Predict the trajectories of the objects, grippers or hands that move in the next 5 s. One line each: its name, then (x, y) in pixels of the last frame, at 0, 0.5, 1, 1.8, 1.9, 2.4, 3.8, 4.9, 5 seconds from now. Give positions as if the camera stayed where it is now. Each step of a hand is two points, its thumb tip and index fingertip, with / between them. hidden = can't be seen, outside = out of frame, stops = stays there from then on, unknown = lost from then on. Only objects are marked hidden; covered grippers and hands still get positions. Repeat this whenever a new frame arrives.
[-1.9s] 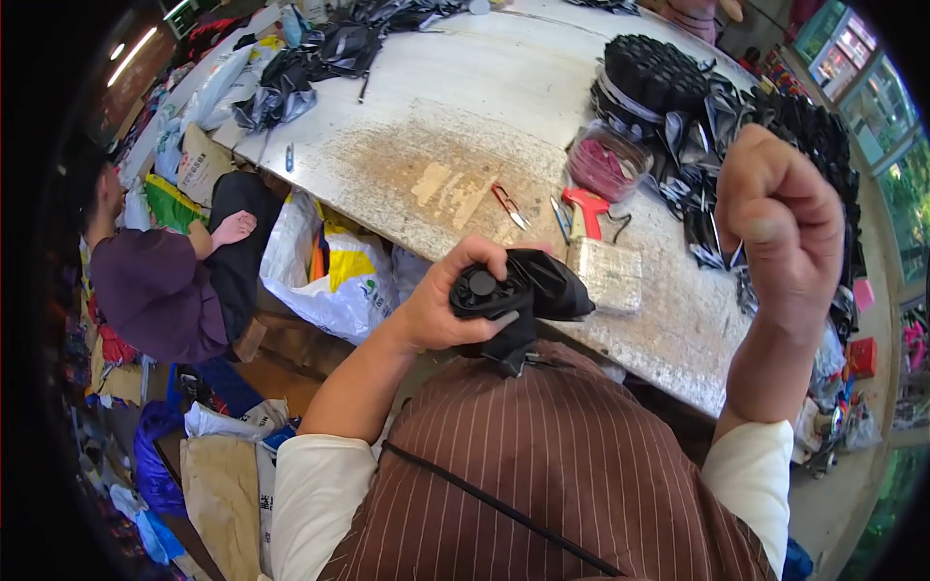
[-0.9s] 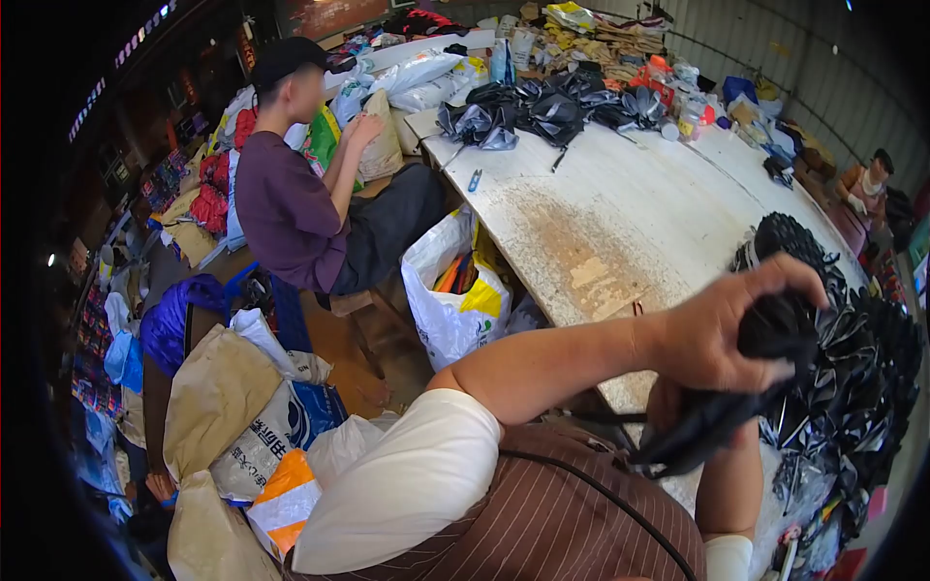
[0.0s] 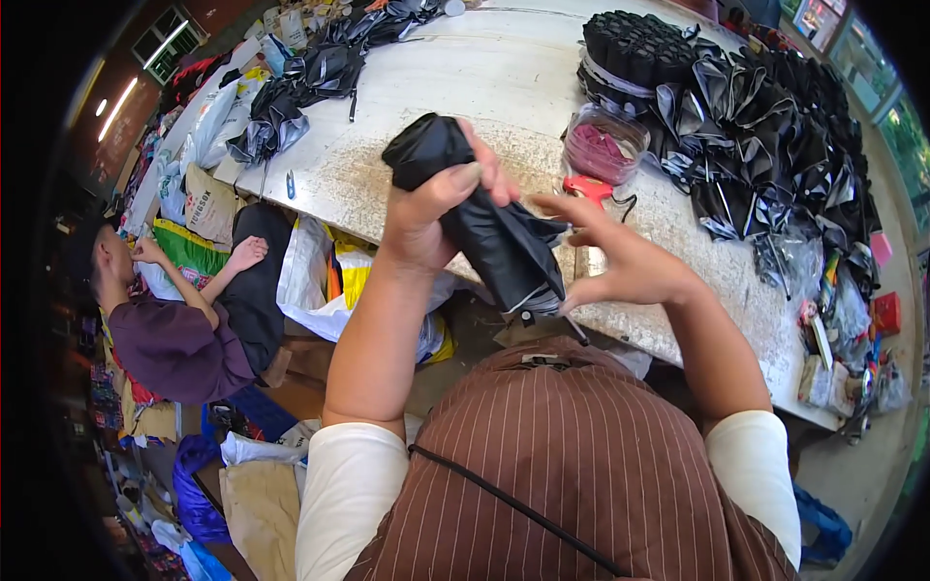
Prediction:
black folding umbrella: (480, 218) (500, 261) (570, 210) (569, 220) (569, 215) (566, 160) (509, 258) (691, 253) (716, 265)
left hand: (479, 178)/(481, 134) (511, 283)/(514, 222) (599, 202)/(544, 111) (562, 217)/(554, 147) (569, 210)/(566, 152) (566, 149)/(546, 117) (494, 211)/(501, 211) (661, 251)/(654, 206) (654, 249)/(646, 207)
right hand: (551, 300)/(539, 224) (609, 273)/(606, 260) (543, 329)/(535, 279) (592, 294)/(582, 260) (593, 300)/(576, 259) (636, 228)/(623, 222) (551, 295)/(541, 271) (678, 308)/(706, 264) (701, 316)/(728, 279)

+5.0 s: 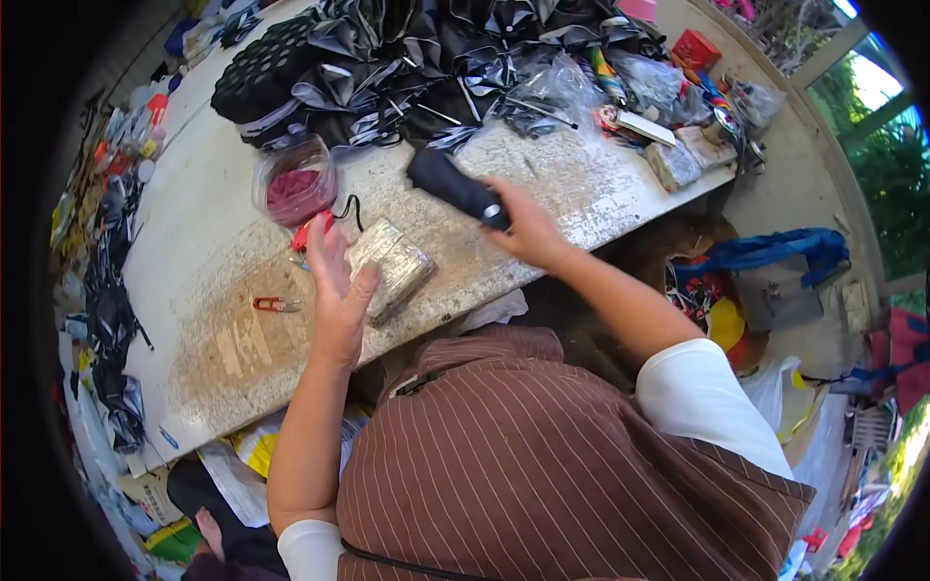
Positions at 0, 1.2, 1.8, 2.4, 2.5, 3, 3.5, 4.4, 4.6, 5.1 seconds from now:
black folding umbrella: (456, 187) (644, 166) stops
black folding umbrella: hidden (455, 52) (258, 99) (249, 256) (241, 269) (377, 204) (412, 246) (365, 231) (384, 210) (361, 241)
left hand: (360, 261)/(330, 228) (311, 353)/(321, 343) (186, 353)/(204, 283) (220, 279)/(216, 246) (238, 283)/(191, 250) (247, 385)/(249, 375) (280, 343)/(254, 329) (415, 412)/(386, 382) (286, 373)/(273, 369) (348, 352)/(324, 330)
right hand: (493, 235)/(487, 180) (462, 86)/(471, 89) (388, 164)/(350, 181) (323, 319)/(297, 298) (309, 341)/(285, 292) (422, 224)/(408, 231) (414, 228)/(406, 195) (447, 208)/(429, 186) (436, 207)/(419, 184) (431, 220)/(424, 192)

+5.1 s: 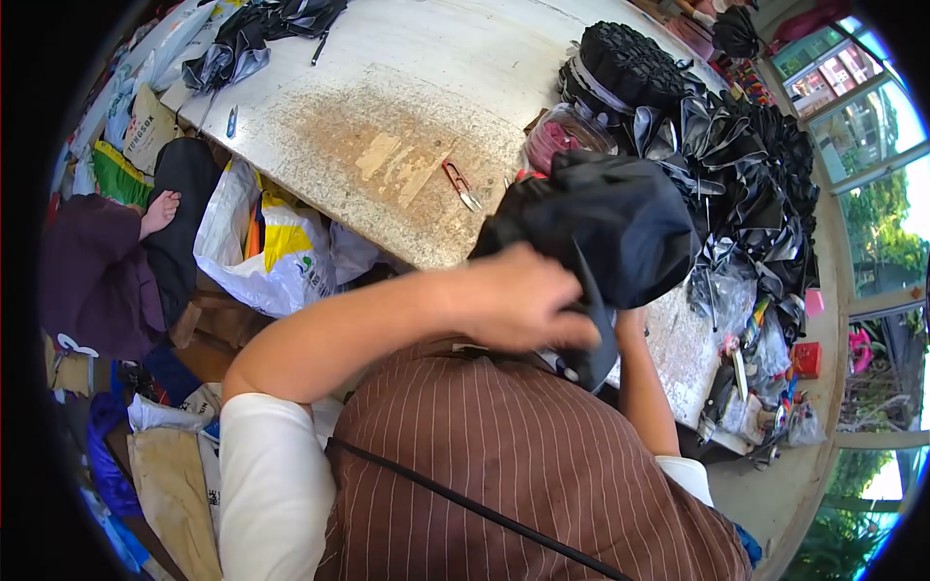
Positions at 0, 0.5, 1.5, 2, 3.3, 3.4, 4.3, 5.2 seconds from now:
black folding umbrella: (593, 247) (582, 286) (621, 300) (671, 281) (350, 178) (331, 209) (372, 293) (414, 344)
left hand: (586, 312)/(555, 271) (669, 305)/(673, 304) (604, 76)/(618, 147) (547, 87)/(543, 65) (290, 221)/(315, 181) (269, 232)/(295, 193) (371, 314)/(355, 275) (407, 391)/(391, 364)
right hand: (609, 282)/(621, 261) (577, 289)/(584, 255) (702, 249)/(664, 210) (711, 226)/(742, 221) (413, 235)/(403, 256) (403, 257)/(393, 281) (430, 308)/(430, 292) (468, 343)/(463, 331)

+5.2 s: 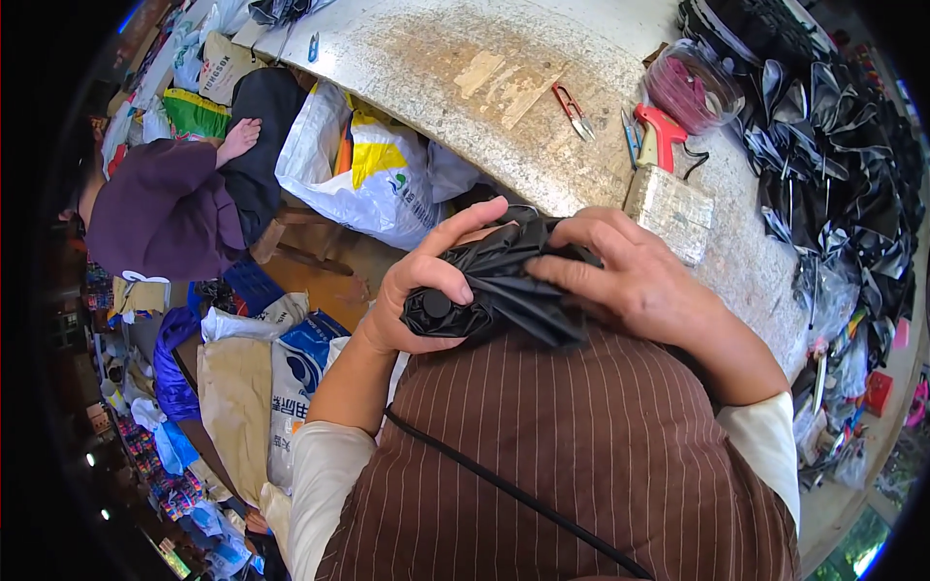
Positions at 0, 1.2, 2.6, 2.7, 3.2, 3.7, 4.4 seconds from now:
black folding umbrella: (501, 283) (517, 254) (593, 185) (580, 157) (559, 143) (723, 235) (621, 142)
left hand: (485, 334)/(470, 305) (472, 293)/(454, 247) (562, 85)/(559, 16) (572, 70)/(559, 11) (519, 68)/(502, 40) unknown
right hand: (562, 290)/(559, 276) (637, 293)/(636, 273) (667, 239)/(690, 187) (641, 221)/(655, 199) (626, 279)/(623, 264) (673, 302)/(636, 219) (611, 224)/(623, 190)

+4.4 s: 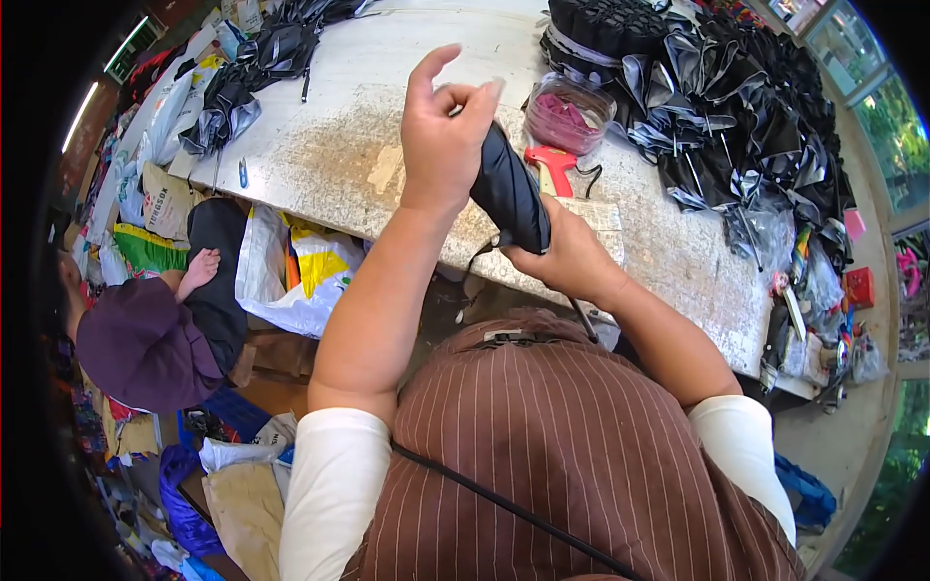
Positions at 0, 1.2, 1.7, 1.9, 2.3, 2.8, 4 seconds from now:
black folding umbrella: (506, 186) (549, 219) (486, 235) (466, 236) (460, 244) (559, 172) hidden
left hand: (489, 107)/(448, 47) (490, 124)/(521, 142) (481, 163)/(491, 171) (472, 173)/(479, 180) (463, 186)/(466, 190) (454, 150)/(441, 149) (650, 248)/(647, 245)
right hand: (525, 256)/(527, 225) (557, 222)/(542, 214) (558, 222)/(553, 208) (533, 252)/(527, 236) (527, 277)/(516, 259) (523, 261)/(517, 215) (757, 235)/(760, 224)

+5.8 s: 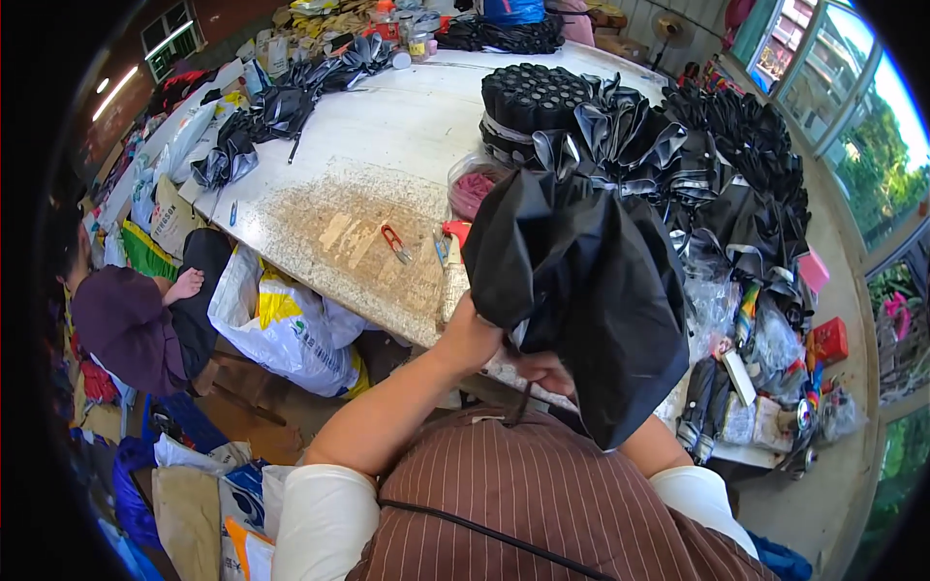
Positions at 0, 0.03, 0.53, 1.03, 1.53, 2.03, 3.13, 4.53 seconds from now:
black folding umbrella: (578, 290) (569, 290) (606, 304) (603, 307) (545, 324) (570, 310) (589, 305) (561, 328)
left hand: (508, 302)/(510, 271) (499, 309)/(503, 284) (505, 359)/(497, 330) (524, 330)/(482, 314) (579, 398)/(553, 377) (542, 363)/(546, 335) (539, 372)/(529, 361) (477, 214)/(493, 258)
right hand: (543, 333)/(535, 297) (556, 342)/(547, 306) (589, 329)/(586, 310) (599, 345)/(612, 315) (583, 325)/(582, 298) (586, 317)/(586, 292) (600, 335)/(604, 312) (586, 340)/(580, 325)

